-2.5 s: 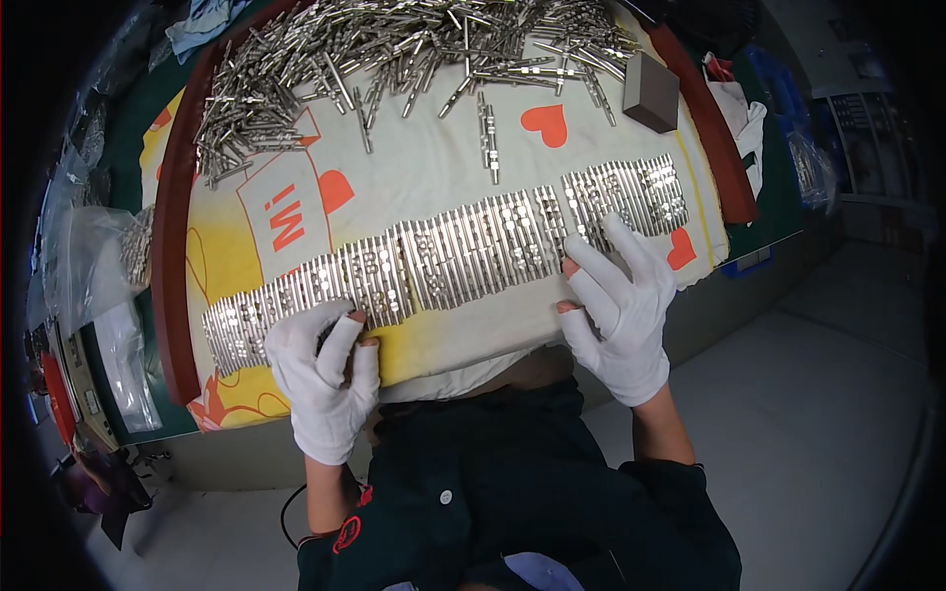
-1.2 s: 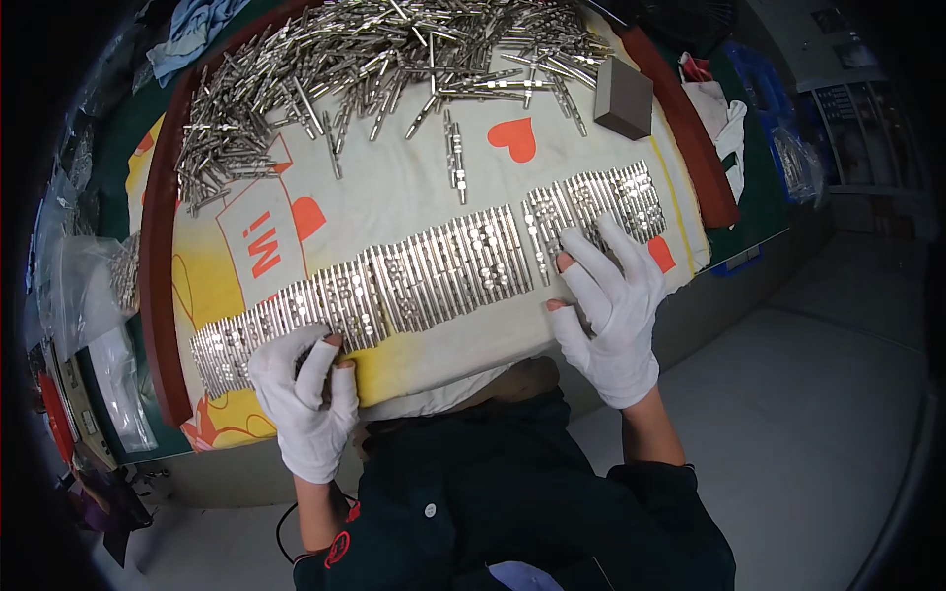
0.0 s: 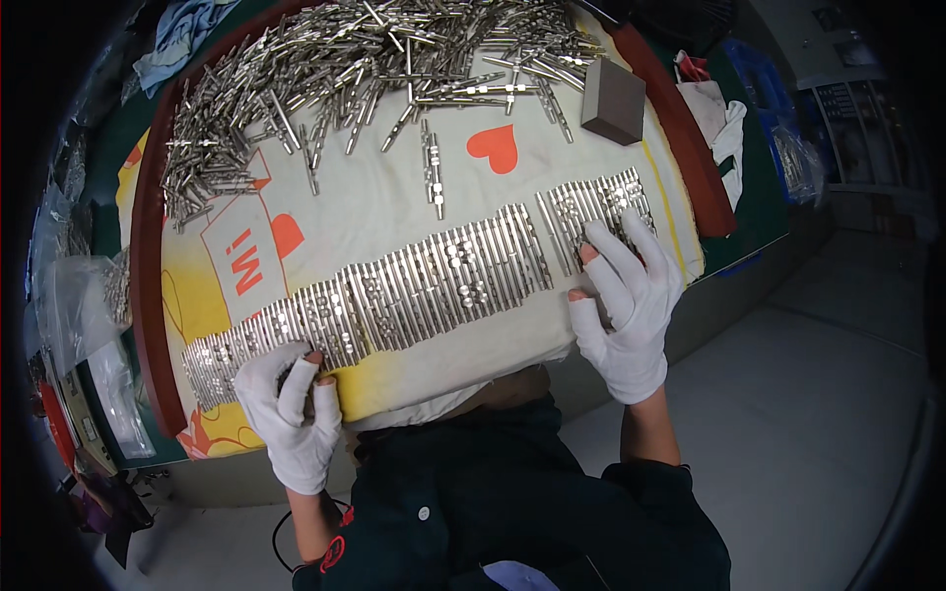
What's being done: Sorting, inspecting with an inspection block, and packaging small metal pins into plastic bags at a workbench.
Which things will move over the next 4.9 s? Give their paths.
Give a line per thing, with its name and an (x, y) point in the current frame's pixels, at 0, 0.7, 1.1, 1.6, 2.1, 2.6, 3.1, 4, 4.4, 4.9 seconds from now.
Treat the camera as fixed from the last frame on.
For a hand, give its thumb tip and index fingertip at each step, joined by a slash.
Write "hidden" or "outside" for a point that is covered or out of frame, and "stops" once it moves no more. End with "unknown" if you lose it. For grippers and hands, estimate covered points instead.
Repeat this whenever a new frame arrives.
right hand: (574, 295)/(585, 255) (559, 309)/(559, 271) (609, 272)/(619, 243) (595, 278)/(606, 248) (580, 291)/(590, 257) (619, 268)/(635, 237) (608, 279)/(622, 246) (619, 274)/(624, 242) (652, 272)/(650, 237) (636, 271)/(631, 228)

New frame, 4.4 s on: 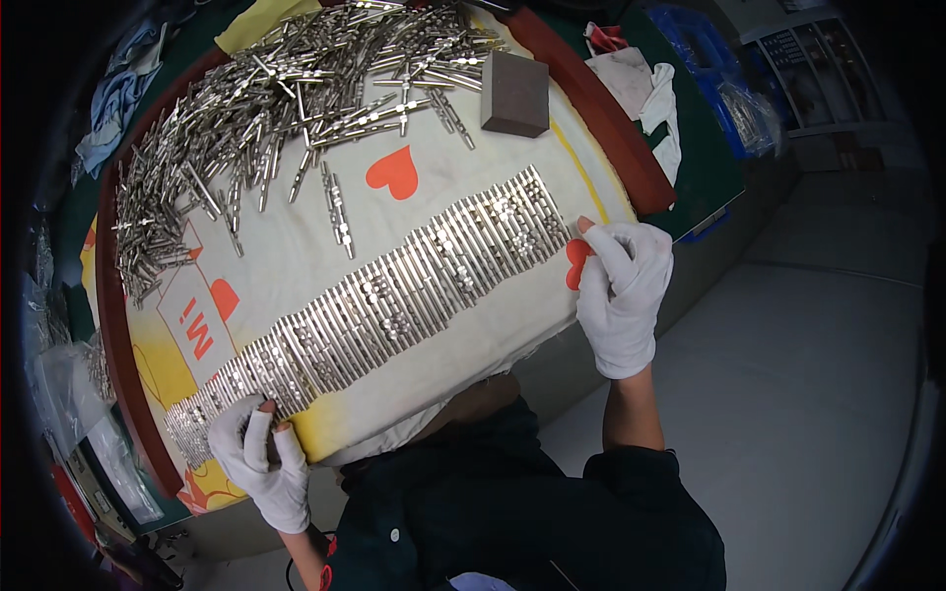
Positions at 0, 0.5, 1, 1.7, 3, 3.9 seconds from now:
row of shiny metal pins: (371, 312) (369, 309) (371, 309) (371, 309) (388, 301) (383, 298)
right hand: (590, 260)/(579, 226) (574, 263)/(557, 220) (576, 263)/(562, 221) (574, 264)/(560, 225) (616, 227)/(608, 205) (616, 232)/(609, 212)

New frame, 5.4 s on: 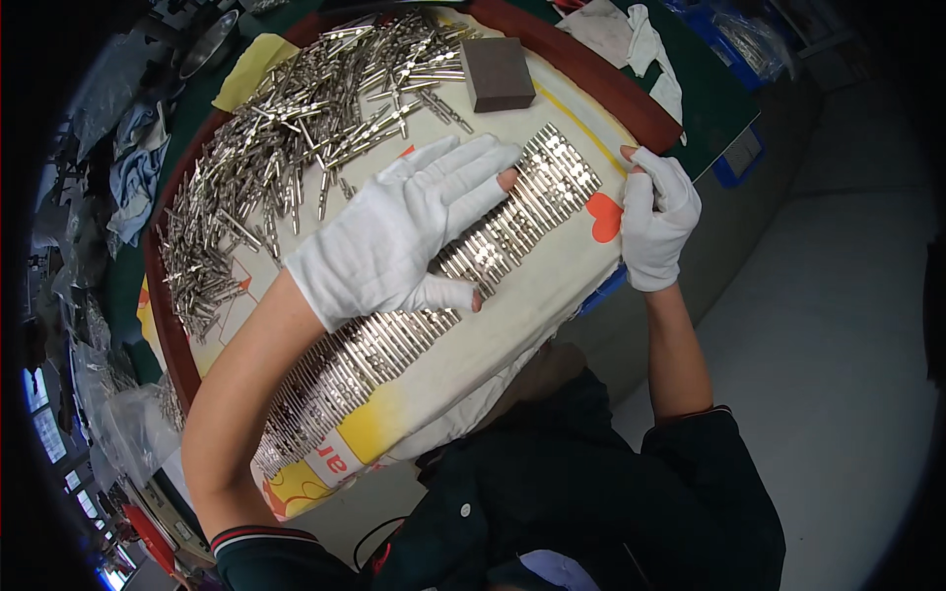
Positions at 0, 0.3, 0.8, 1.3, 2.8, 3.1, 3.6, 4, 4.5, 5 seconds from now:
row of shiny metal pins: (432, 290) (415, 298) (418, 300) hidden (386, 326) (387, 327) (351, 355) (340, 368) stops
left hand: (482, 323)/(515, 170) (435, 360)/(456, 220) (450, 353)/(474, 217) unknown
right hand: (634, 176)/(620, 157) (636, 175)/(619, 155) (639, 171)/(623, 150) (638, 171)/(623, 148) (650, 157)/(638, 136) (648, 155)/(636, 134) (652, 152)/(643, 131) (660, 146)/(652, 126) stops

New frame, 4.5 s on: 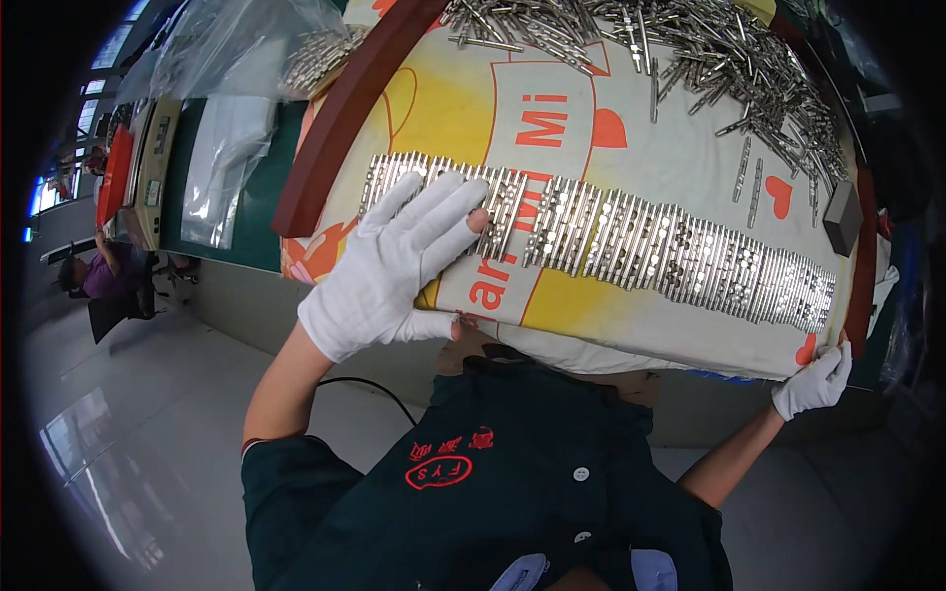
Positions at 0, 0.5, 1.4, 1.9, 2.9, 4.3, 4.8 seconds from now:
row of shiny metal pins: (615, 238) (612, 238) (617, 236) (620, 239) (603, 222) (604, 224) (596, 219)
left hand: (467, 342)/(479, 205) (492, 350)/(509, 221) (539, 370)/(576, 240) (486, 314)/(467, 168) (470, 312)/(444, 190) (485, 338)/(469, 238) (419, 289)/(374, 221)

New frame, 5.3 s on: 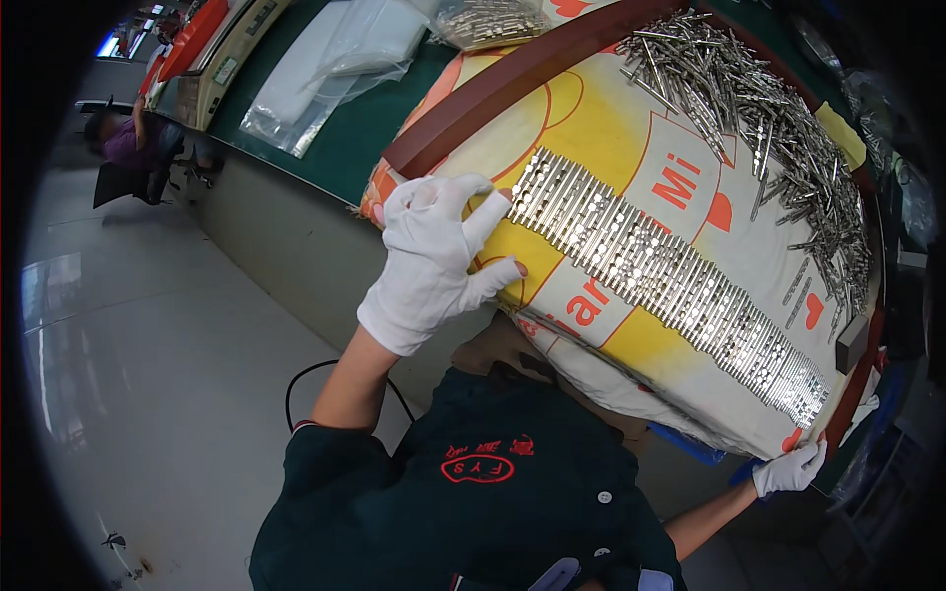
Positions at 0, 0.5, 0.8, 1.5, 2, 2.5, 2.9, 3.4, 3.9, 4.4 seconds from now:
row of shiny metal pins: (671, 276) (671, 278) (672, 278) (679, 296) stops
slender metal pin: hidden hidden hidden hidden hidden hidden hidden hidden (685, 275) (759, 278)
left hand: (511, 270)/(496, 197) (475, 237)/(494, 193) (475, 238)/(496, 200) (492, 199)/(498, 178) (498, 195)/(503, 178) (503, 193)/(503, 177) (502, 197)/(504, 178) (500, 203)/(505, 176) (648, 310)/(646, 295) (730, 268)/(727, 273)
right hand: (813, 447)/(818, 436) (814, 447)/(820, 437) (815, 447)/(821, 436) (752, 373)/(755, 345) (700, 330)/(697, 322) (694, 323)/(697, 311) (647, 313)/(691, 242) (650, 311)/(692, 239) (662, 315)/(725, 254) (787, 281)/(786, 279)

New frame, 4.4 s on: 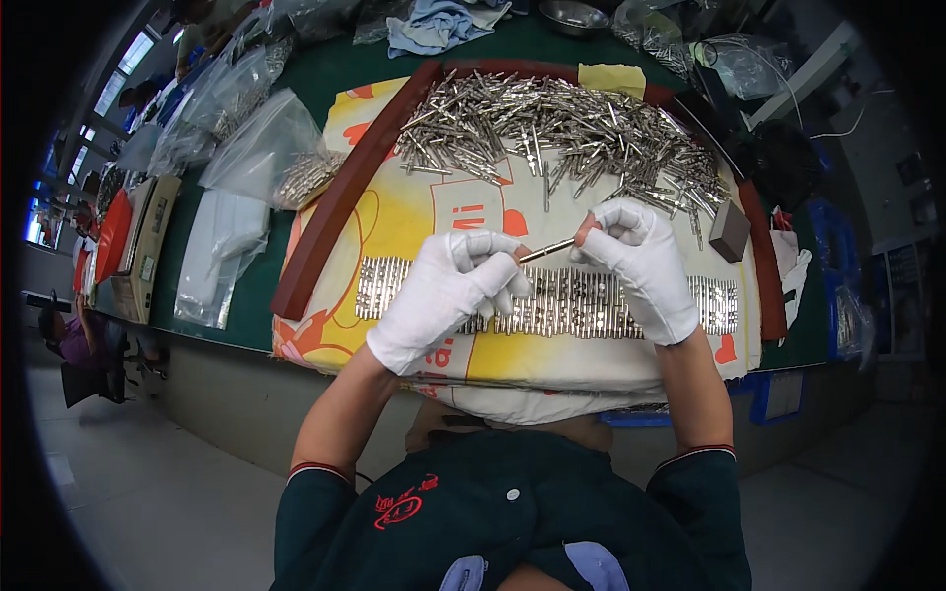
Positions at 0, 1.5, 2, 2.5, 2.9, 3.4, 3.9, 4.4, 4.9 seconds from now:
gray rectangular block: (729, 232) (729, 234) (736, 221) (592, 208) (590, 199) (609, 194) (613, 203) (621, 211) (738, 242)
slender metal pin: (547, 250) (549, 210) (550, 215) (546, 221) (546, 219) (551, 224) (544, 231) (549, 236) (545, 246)
left hand: (511, 260)/(523, 265) (517, 182)/(529, 192) (520, 185)/(531, 197) (525, 193)/(529, 205) (517, 188)/(522, 198) (522, 192)/(526, 203) (517, 190)/(525, 208) (517, 192)/(528, 212) (509, 203)/(519, 217)
right hand: (574, 235)/(575, 233) (724, 268)/(746, 218) (726, 254)/(747, 202) (579, 258)/(598, 181) (571, 253)/(595, 183) (578, 242)/(606, 184) (588, 247)/(621, 179) (597, 257)/(631, 194) (728, 258)/(748, 217)

